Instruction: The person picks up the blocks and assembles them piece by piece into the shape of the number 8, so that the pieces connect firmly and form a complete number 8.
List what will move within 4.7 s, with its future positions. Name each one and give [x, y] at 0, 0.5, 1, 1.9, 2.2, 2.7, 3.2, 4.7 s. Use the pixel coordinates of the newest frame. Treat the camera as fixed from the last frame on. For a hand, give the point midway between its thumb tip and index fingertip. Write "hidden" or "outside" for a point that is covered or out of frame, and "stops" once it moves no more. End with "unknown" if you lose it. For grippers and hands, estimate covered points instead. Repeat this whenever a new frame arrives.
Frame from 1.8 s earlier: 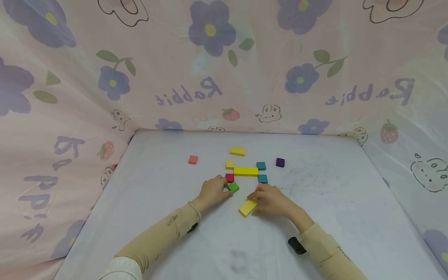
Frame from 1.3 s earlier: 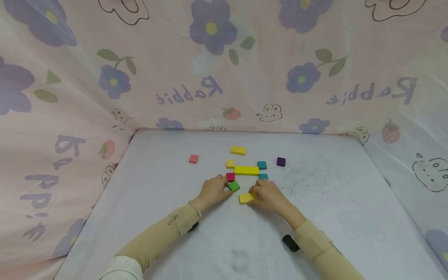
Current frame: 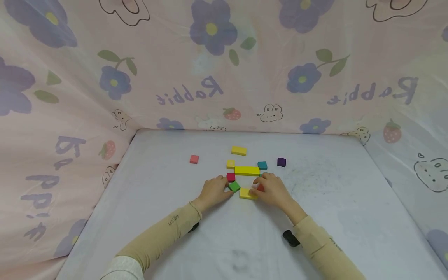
purple square block: [281, 162] [281, 162] [281, 161] [274, 158] [268, 157] [260, 156] stops
left hand: [232, 192] [232, 192] [232, 191] [232, 192] [232, 191] [232, 192] [232, 192] [213, 170]
right hand: [254, 190] [276, 168] [290, 161] [280, 158] [275, 157] [267, 156] stops

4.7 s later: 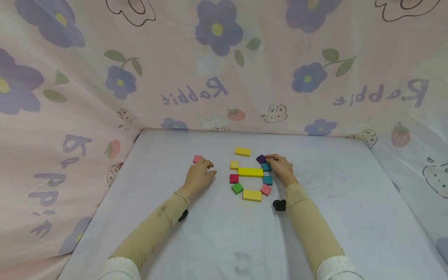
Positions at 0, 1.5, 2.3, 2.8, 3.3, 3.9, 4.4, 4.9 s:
pink square block: [197, 159] [200, 158] [217, 157] [226, 157] [231, 157] [236, 157] stops
left hand: [216, 170] [200, 157] [217, 156] [226, 157] [231, 156] [234, 159] stops
right hand: [270, 158] [270, 159] [270, 160] [271, 160] [270, 160] [270, 160] [270, 158] [265, 150]

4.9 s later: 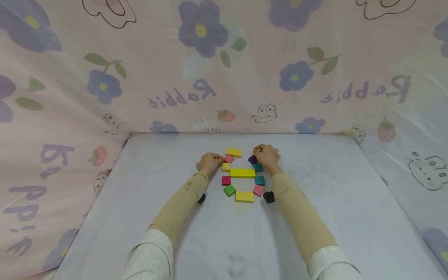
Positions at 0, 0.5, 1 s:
right hand: [256, 151] [235, 156] [242, 157]

